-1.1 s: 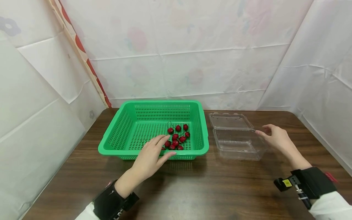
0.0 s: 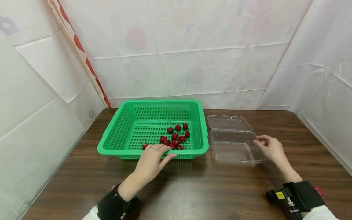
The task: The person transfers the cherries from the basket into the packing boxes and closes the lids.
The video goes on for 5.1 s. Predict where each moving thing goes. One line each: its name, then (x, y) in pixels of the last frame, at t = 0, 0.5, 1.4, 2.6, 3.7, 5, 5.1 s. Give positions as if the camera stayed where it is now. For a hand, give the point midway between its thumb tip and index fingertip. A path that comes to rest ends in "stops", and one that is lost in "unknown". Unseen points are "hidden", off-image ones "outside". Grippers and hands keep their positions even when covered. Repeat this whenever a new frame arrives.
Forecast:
clear plastic clamshell box: (233, 139) (233, 145) stops
left hand: (169, 154) (169, 155) (168, 155) (175, 145) (177, 149) (177, 140) (177, 139)
right hand: (252, 139) (251, 144) (251, 148) stops

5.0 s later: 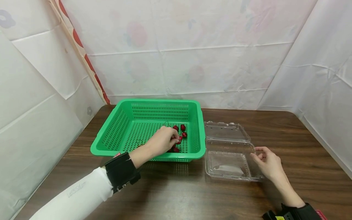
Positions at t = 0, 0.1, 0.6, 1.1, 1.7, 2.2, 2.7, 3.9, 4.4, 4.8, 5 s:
pair of red cherries: (179, 138) (180, 136) (181, 130) (196, 139) (216, 155) (221, 160) (221, 159) (227, 168) (226, 170) (221, 166) (221, 166)
left hand: (174, 142) (175, 140) (178, 140) (193, 153) (214, 170) (219, 174) (220, 173) (219, 174) (220, 174) (225, 170) (221, 165)

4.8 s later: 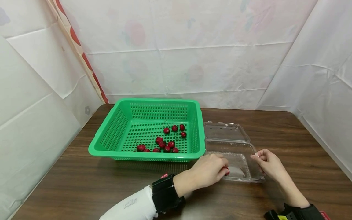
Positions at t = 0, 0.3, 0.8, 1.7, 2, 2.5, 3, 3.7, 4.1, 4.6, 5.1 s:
pair of red cherries: (141, 149) (141, 149) (141, 149) (141, 149) (141, 149) (141, 149) (141, 148) (142, 149) (143, 148) (145, 144) (147, 139)
left hand: (224, 171) (220, 165) (195, 148) (146, 131) (141, 133) (138, 139) (136, 144) (132, 141) (131, 137) (135, 135) (136, 129)

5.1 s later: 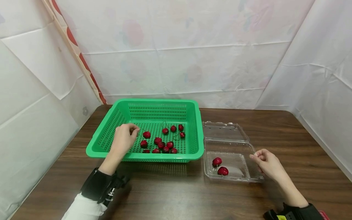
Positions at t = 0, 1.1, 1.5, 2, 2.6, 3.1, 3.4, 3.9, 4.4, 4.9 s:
pair of red cherries: (145, 139) (165, 139) (181, 142) (207, 151) (227, 160) (233, 164) (233, 166) (232, 170) stops
left hand: (135, 130) (153, 130) (167, 131) (197, 139) (220, 148) (227, 152) (228, 154) (228, 159) (225, 162) (224, 162)

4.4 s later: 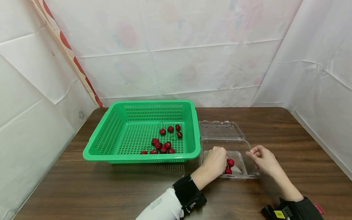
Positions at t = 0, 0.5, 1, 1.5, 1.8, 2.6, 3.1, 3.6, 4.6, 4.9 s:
pair of red cherries: (157, 144) (157, 144) (157, 144) (157, 144) (157, 144) hidden hidden (163, 145) stops
left hand: (222, 160) (221, 161) (222, 157) (212, 149) (198, 141) (168, 136) (160, 142) (157, 147) stops

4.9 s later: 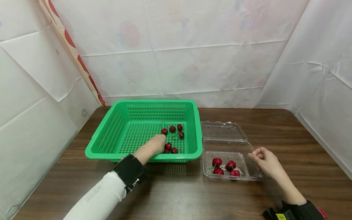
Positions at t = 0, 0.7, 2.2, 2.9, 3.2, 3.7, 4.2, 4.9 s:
pair of red cherries: (166, 145) (169, 139) (184, 127) (207, 132) (214, 135) (223, 141) (228, 145) (229, 155)
left hand: (159, 148) (161, 138) (175, 129) (199, 134) (206, 136) (217, 142) (222, 146) (223, 153)

